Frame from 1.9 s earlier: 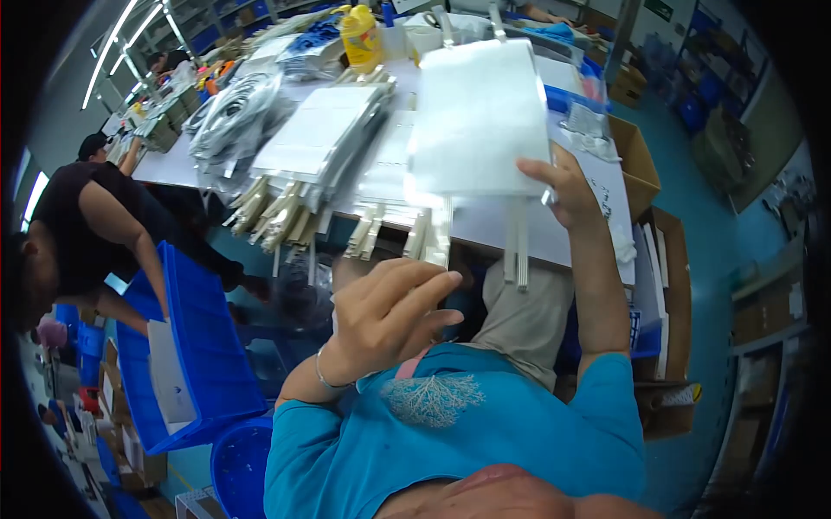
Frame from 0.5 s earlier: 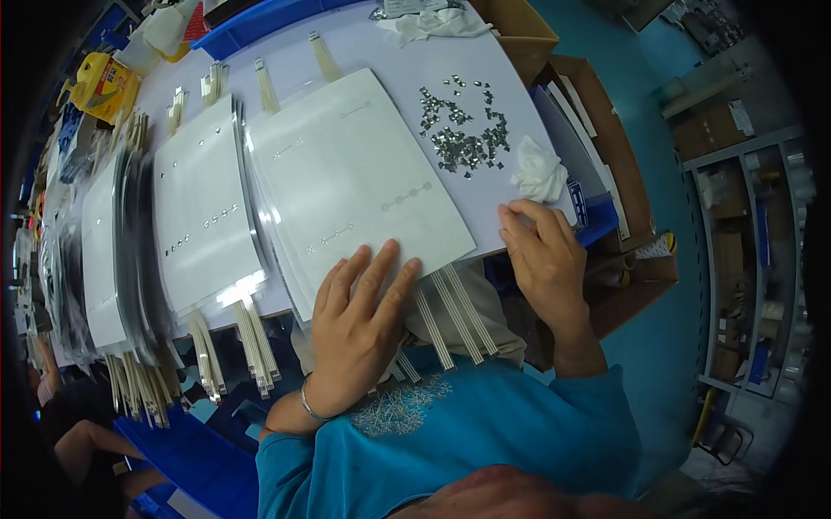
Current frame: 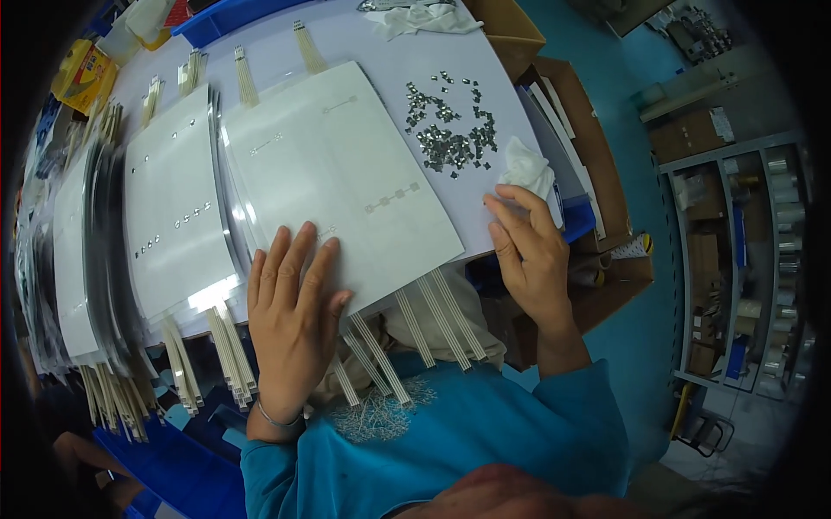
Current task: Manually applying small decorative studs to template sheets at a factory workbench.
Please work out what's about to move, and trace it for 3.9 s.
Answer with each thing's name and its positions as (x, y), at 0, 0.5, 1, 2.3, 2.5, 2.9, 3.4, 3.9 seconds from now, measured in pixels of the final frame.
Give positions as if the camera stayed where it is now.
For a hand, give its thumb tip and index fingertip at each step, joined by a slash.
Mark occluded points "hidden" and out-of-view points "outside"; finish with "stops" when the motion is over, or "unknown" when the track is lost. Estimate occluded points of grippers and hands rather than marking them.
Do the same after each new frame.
small metal stud: (484, 200) (344, 247) hidden (303, 265) stops
left hand: (349, 293)/(333, 240) (330, 301)/(305, 296) (335, 306)/(308, 296) (326, 317)/(294, 266) stops
right hand: (488, 226)/(484, 198) (380, 261)/(355, 232) (349, 283)/(317, 262) (495, 189)/(488, 168) (468, 189)/(468, 166) (470, 167)/(474, 160) (492, 196)/(494, 192) (490, 176)/(490, 172)

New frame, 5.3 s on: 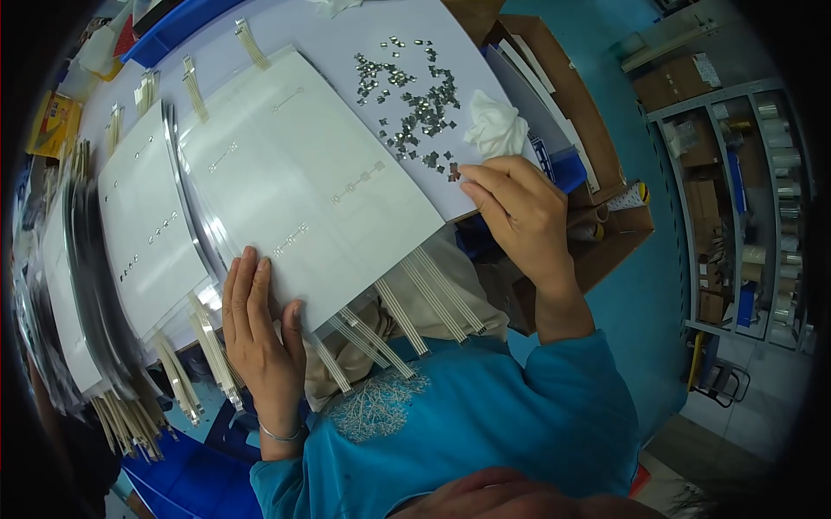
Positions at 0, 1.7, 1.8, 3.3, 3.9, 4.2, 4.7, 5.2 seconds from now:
small metal stud: (458, 174) (271, 259) stops
left hand: (290, 299)/(265, 258) (315, 293)/(272, 257) (322, 292)/(277, 247) (310, 289)/(285, 247) (312, 285)/(280, 244) (316, 286)/(283, 243) (308, 288)/(275, 245) (309, 286)/(265, 242)
right hand: (469, 184)/(466, 167) (394, 192)/(371, 166) (458, 172)/(448, 151) (475, 201)/(465, 182) (490, 186)/(485, 166) (492, 178)/(490, 163) (486, 183)/(484, 168) (490, 192)/(486, 172)

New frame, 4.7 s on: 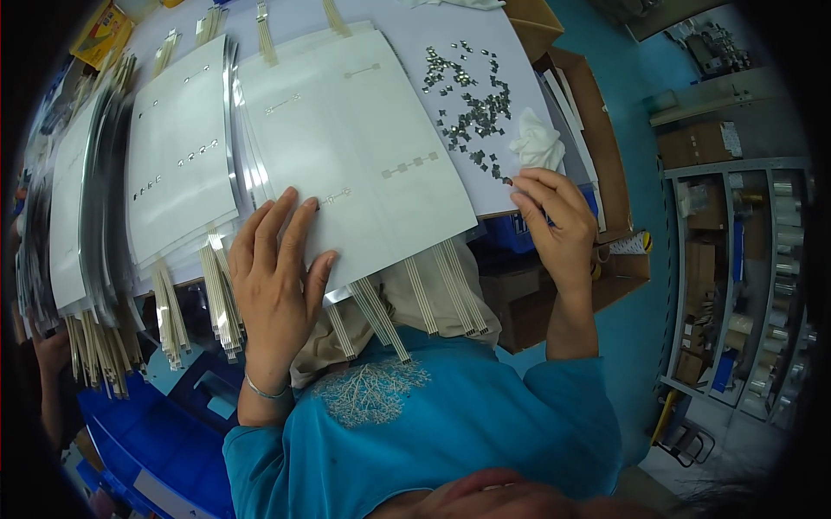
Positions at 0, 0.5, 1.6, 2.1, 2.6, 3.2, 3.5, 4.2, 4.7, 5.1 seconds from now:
small metal stud: hidden (516, 183) (326, 202) stops
small metal stud: hidden hidden hidden (502, 178) (457, 172) (381, 187) (342, 196) stops
left hand: (328, 252)/(308, 201) (329, 250)/(300, 195) (343, 255)/(313, 200) (344, 249)/(327, 198) (346, 244)/(312, 187) (354, 248)/(309, 197) (352, 254)/(304, 193) (319, 255)/(316, 207) (304, 258)/(296, 217) (285, 257)/(286, 219)
right hand: (516, 192)/(518, 177) (518, 201)/(519, 182) (426, 206)/(411, 175) (510, 195)/(511, 178) (473, 193)/(469, 168) (373, 229)/(355, 208) (377, 211)/(367, 182) (380, 197)/(377, 178) (381, 197)/(377, 180) (440, 193)/(442, 172)

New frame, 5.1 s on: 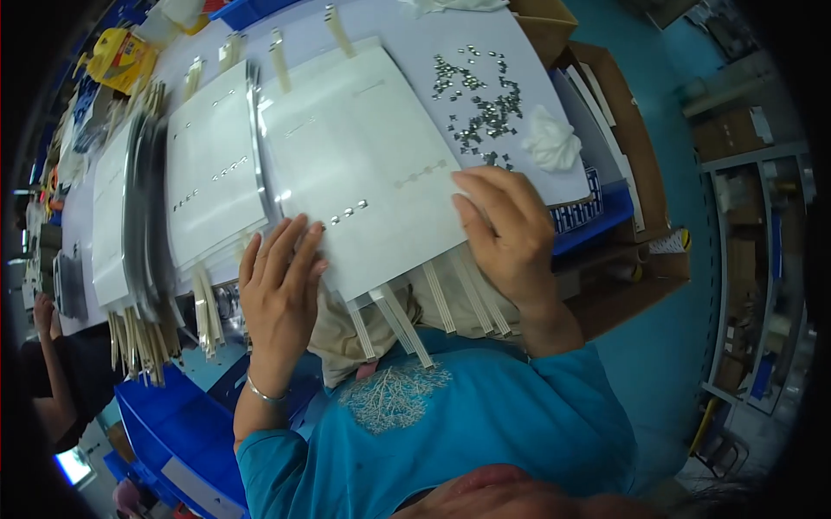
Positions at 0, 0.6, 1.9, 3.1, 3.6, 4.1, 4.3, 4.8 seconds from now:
left hand: (317, 260)/(317, 224) (395, 239)/(375, 188) (396, 242)/(364, 215) (410, 251)/(402, 195) (412, 246)/(401, 189) (410, 241)/(403, 188) (410, 241)/(400, 188) (416, 247)/(396, 183)
right hand: (461, 196)/(460, 176) (529, 176)/(531, 168) (492, 212)/(481, 187) (525, 185)/(524, 169) (524, 174)/(527, 169) (514, 202)/(512, 186) (513, 202)/(508, 187) (457, 200)/(441, 180)

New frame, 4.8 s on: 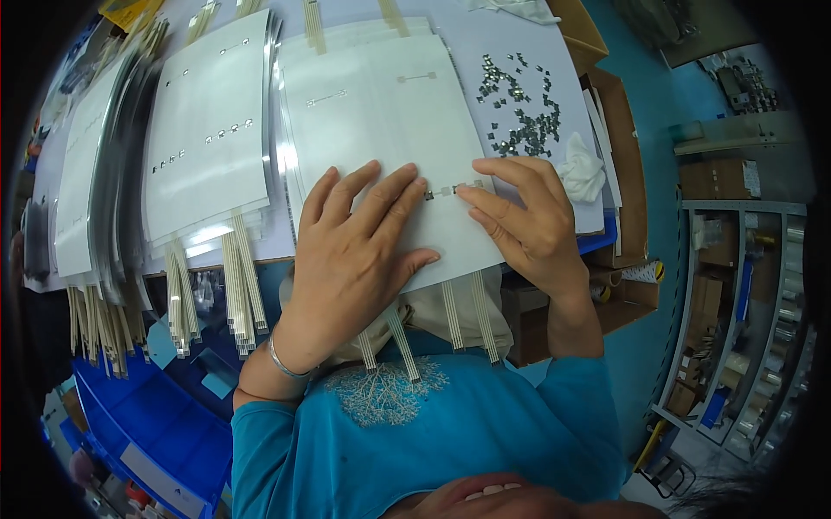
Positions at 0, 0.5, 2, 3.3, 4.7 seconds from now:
left hand: (425, 253)/(417, 182) (432, 260)/(427, 185) (427, 256)/(435, 191) (438, 263)/(429, 189) (447, 253)/(448, 176)
right hand: (475, 211)/(465, 188) (514, 205)/(512, 184) (573, 208)/(580, 194) (492, 216)/(467, 193) (488, 213)/(483, 188)

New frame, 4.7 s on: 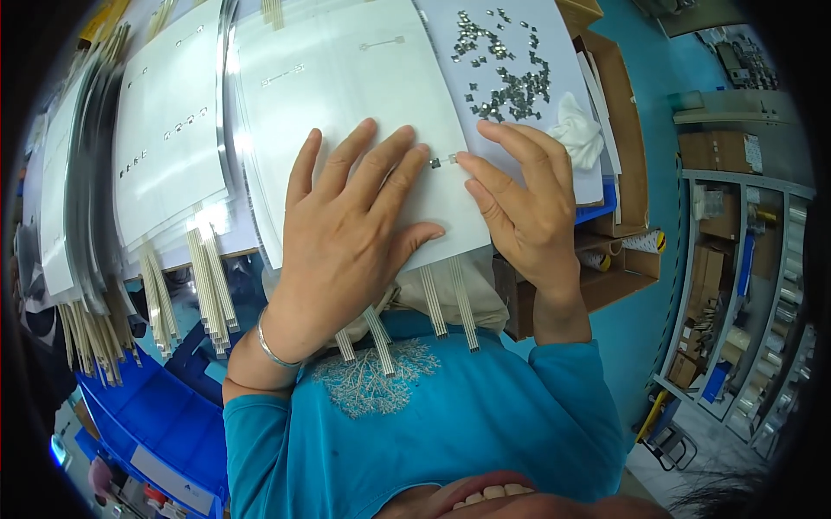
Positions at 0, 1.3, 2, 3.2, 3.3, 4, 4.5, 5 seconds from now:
white template sheet with ribbon tails: (357, 132) (356, 140) (373, 193) (378, 204) stops
left hand: (427, 229)/(422, 144) (364, 151)/(374, 100) (388, 202)/(379, 133) (387, 177)/(375, 117) (388, 177)/(378, 115) (382, 171)/(374, 115) (392, 178)/(377, 110) (404, 176)/(411, 100)
right hand: (470, 182)/(462, 154) (526, 174)/(524, 157) (406, 141)/(395, 110) (531, 156)/(532, 139) (532, 149)/(532, 137) (533, 184)/(534, 167) (447, 139)/(438, 109) (528, 149)/(525, 122)

